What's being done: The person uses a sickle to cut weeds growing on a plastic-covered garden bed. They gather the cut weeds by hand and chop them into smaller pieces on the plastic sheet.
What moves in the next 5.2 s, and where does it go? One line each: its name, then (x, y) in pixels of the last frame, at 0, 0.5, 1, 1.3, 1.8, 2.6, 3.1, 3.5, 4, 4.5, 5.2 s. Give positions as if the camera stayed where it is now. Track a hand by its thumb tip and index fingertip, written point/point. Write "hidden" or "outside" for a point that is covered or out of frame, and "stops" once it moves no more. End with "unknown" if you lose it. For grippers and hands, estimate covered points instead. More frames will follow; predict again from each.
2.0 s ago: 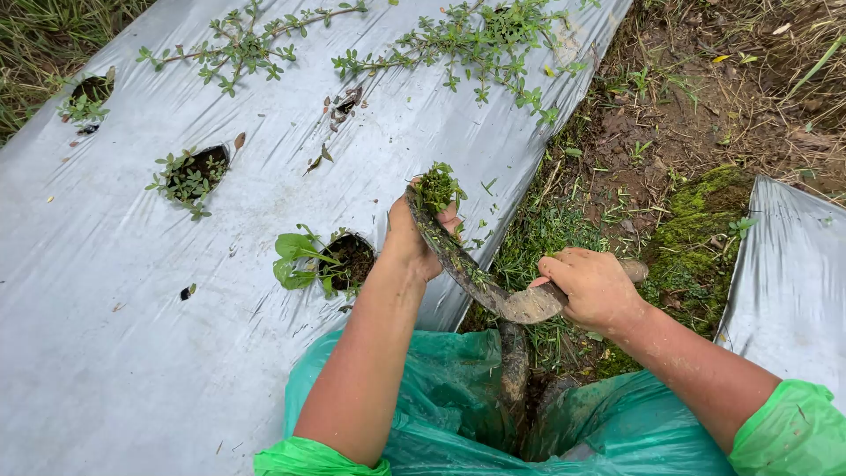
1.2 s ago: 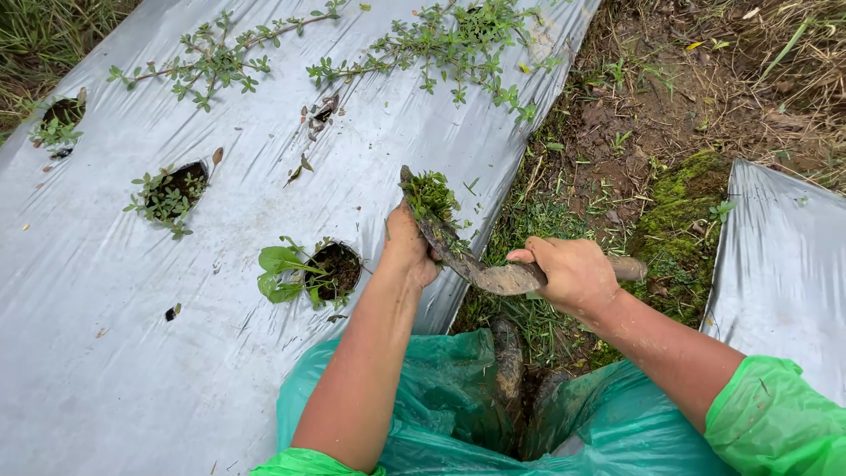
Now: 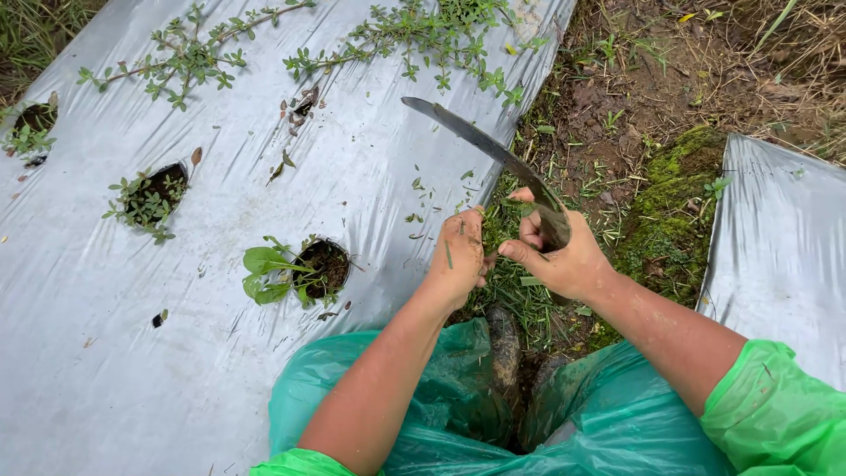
curved sickle with wooden handle: (545, 202) (491, 243) (546, 191) (543, 195) (513, 199) (497, 289) (492, 284) (488, 271) (499, 264) (520, 223) (517, 254)
small bunch of green weeds: (484, 245) (490, 234) (494, 229) (491, 230) (487, 228) (403, 197) (408, 195) (419, 199) (432, 202) (443, 210) (418, 201)
left hand: (480, 214)/(483, 222) (490, 215)/(494, 221) (473, 216)/(489, 212) (477, 214)/(494, 223) (462, 208)/(469, 205) (393, 194)/(396, 207) (400, 191)/(399, 208) (411, 198)/(409, 209) (427, 210)/(418, 217) (442, 202)/(437, 226) (389, 184)/(415, 189)
right hand: (490, 236)/(528, 249) (493, 239)/(495, 225) (501, 224)/(511, 229) (503, 222)/(514, 230) (505, 216)/(497, 219) (505, 239)/(536, 264) (504, 239)/(530, 265) (498, 233)/(524, 262) (505, 234)/(533, 258) (532, 206)/(549, 242) (520, 226)/(538, 260)

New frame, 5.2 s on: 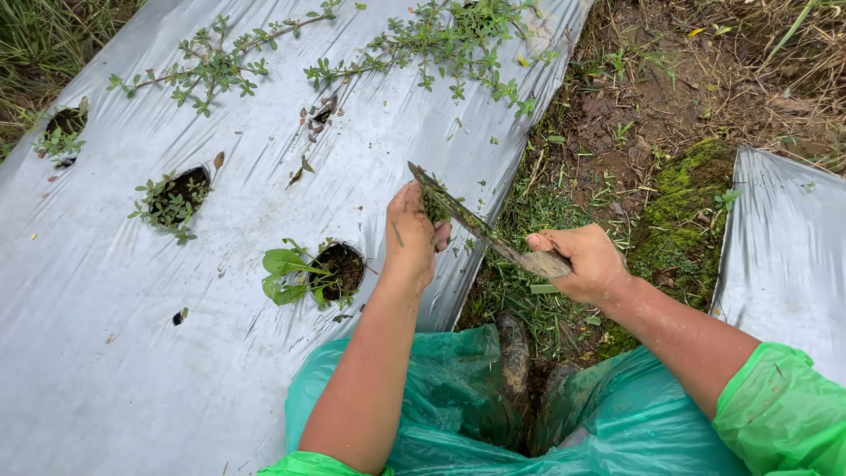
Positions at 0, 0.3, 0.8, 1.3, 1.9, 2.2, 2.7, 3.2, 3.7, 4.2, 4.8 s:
curved sickle with wooden handle: (531, 262) (543, 198) (529, 217) (548, 203) (545, 201) (534, 212) (527, 214) (521, 223) (530, 213) (570, 180) (557, 189)
small bunch of green weeds: (435, 208) (491, 223) (497, 232) (485, 219) (497, 223) (496, 227) (499, 217) (502, 231) (511, 223) (504, 209) (504, 210)
left hand: (407, 190)/(432, 196) (480, 202)/(489, 225) (490, 212)/(490, 229) (481, 202)/(477, 195) (509, 238)/(473, 166) (514, 237)/(483, 166) (508, 232)/(514, 191) (509, 249)/(514, 211) (516, 246)/(516, 201) (502, 224)/(486, 192) (510, 215)/(504, 199)
right hand: (534, 235)/(552, 269) (518, 219)/(513, 206) (499, 240)/(506, 232) (517, 223)/(516, 206) (502, 235)/(502, 211) (500, 247)/(497, 221) (498, 251)/(489, 241) (493, 255)/(498, 254) (497, 253)/(509, 259) (512, 217)/(516, 209) (504, 231)/(507, 226)

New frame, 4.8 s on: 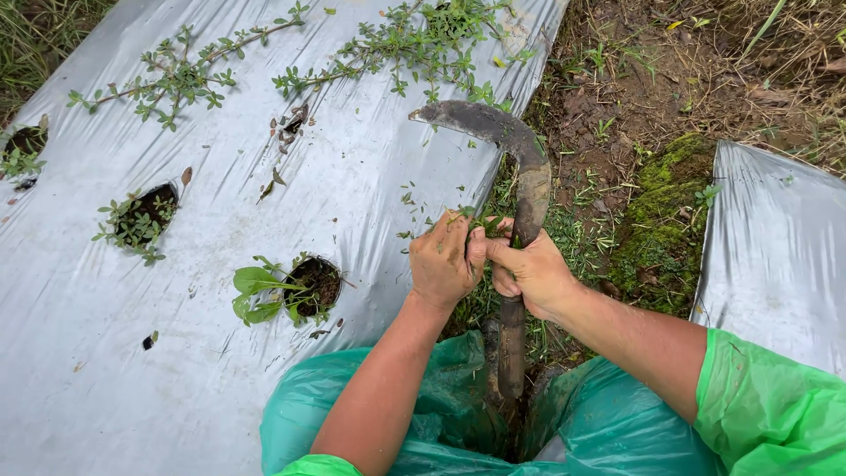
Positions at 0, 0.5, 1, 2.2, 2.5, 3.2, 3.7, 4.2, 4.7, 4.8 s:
curved sickle with wooden handle: (531, 201) (521, 204) (524, 209) (495, 289) (476, 299) (489, 251) (482, 295) (478, 286) (496, 274) (493, 268)
small bunch of green weeds: (478, 225) (465, 231) (477, 234) (408, 206) (382, 210) (427, 212) (397, 217) (401, 217) (410, 217) (412, 222)
left hand: (485, 231)/(478, 213) (439, 215)/(452, 222) (462, 213)/(466, 245) (381, 204)/(397, 200) (356, 198)/(380, 208) (405, 207)/(430, 228) (374, 218)/(397, 217) (379, 219)/(394, 222) (381, 211)/(403, 220) (391, 205)/(415, 220)
right hand: (480, 246)/(483, 240) (479, 242)/(487, 227) (482, 248)/(492, 228) (495, 267)/(524, 283) (480, 273)/(507, 284) (504, 246)/(519, 264) (497, 274)/(513, 283) (489, 270)/(504, 279) (511, 264)/(525, 278) (515, 258)/(526, 278)

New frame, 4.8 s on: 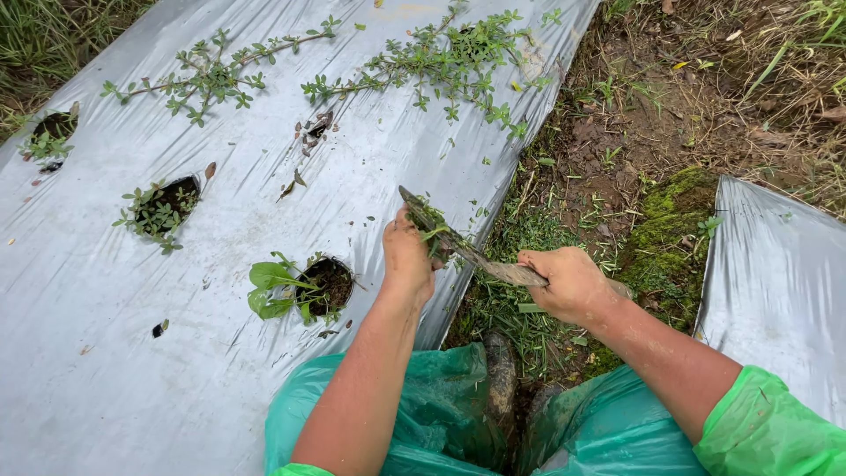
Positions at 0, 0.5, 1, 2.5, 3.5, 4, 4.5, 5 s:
curved sickle with wooden handle: (505, 272) (600, 188) (544, 214) (489, 229) (522, 106) (528, 95) (508, 106) (496, 110)
sprawling leafy weed: (451, 62) (451, 62) (451, 62) (451, 62) (437, 49) (443, 48) (441, 57) (447, 43)
left hand: (408, 207)/(431, 223) (508, 286)/(493, 257) (520, 233)/(518, 245) (459, 200)/(471, 241) (449, 114)/(445, 97) (424, 90)/(420, 85) (393, 68)/(384, 62) (416, 94)/(416, 71)
right hand: (527, 264)/(537, 284) (591, 198)/(585, 233) (553, 225)/(554, 226) (509, 262)/(513, 256) (481, 146)/(483, 147) (481, 135)/(483, 134) (470, 148)/(473, 148) (463, 152)/(463, 153)

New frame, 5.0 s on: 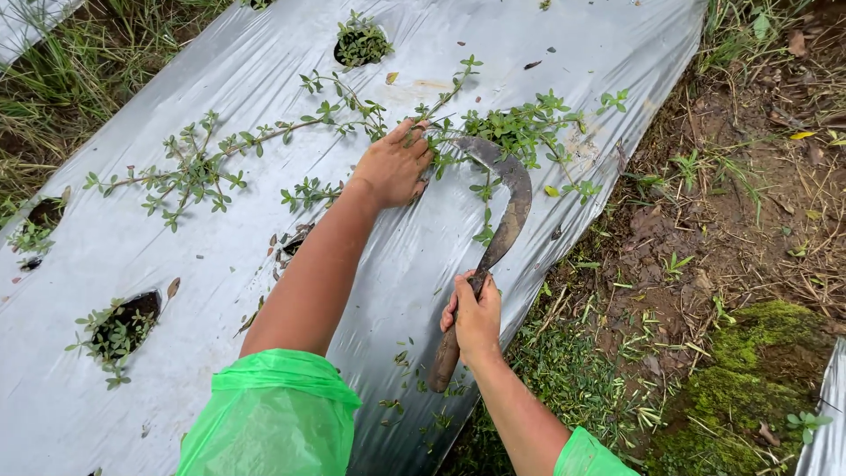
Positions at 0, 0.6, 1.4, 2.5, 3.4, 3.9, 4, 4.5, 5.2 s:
curved sickle with wooden handle: (508, 231) (486, 238) (474, 241) (459, 242) (463, 249) (580, 248) (578, 251) (575, 259) (571, 257)
sprawling leafy weed: (456, 143) (454, 145) (449, 150) (455, 147) (456, 155) (469, 160) (470, 162) (489, 149) (483, 142)
left hand: (424, 184)/(428, 156) (405, 173)/(405, 166) (397, 183)/(398, 172) (400, 181)/(400, 177) (393, 180)/(385, 177) (452, 212)/(445, 186) (462, 224)/(469, 196) (518, 193)/(530, 170) (532, 159)/(548, 145)
right hand: (459, 278)/(459, 279) (449, 284)/(448, 288) (442, 287)/(440, 298) (445, 283)/(457, 281) (446, 293)/(455, 290) (521, 258)/(521, 260) stops

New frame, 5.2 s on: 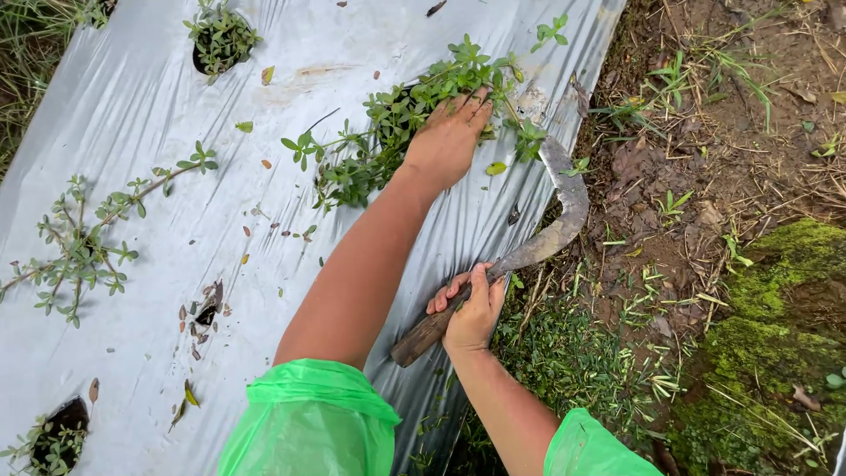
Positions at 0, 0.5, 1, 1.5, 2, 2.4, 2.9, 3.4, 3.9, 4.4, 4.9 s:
curved sickle with wooden handle: (538, 247) (544, 244) (534, 234) (501, 195) (492, 193) (491, 191) (469, 202) (465, 204) (474, 221) (463, 231) (475, 239)
sprawling leafy weed: (410, 126) (346, 134) (324, 153) (320, 155) (320, 163) (316, 159) (313, 159) (314, 163) (308, 167) (304, 169) (304, 172)
left hand: (472, 133)/(488, 109) (410, 109)/(401, 90) (383, 131)/(373, 104) (391, 129)/(380, 104) (387, 131)/(371, 105) (386, 132)/(371, 107) (403, 135)/(374, 109) (378, 138)/(372, 111) (373, 139)/(365, 112) (361, 153)/(363, 124) (359, 157)/(359, 125)
right hand: (480, 268)/(481, 266) (484, 265)/(480, 271) (491, 256)/(474, 262) (471, 239)/(459, 250) (466, 238)/(453, 254) (466, 232)/(453, 254) (454, 239)/(445, 257) (454, 235)/(454, 252) (456, 260)/(451, 269) (450, 272)/(445, 279) (452, 275)/(438, 289)

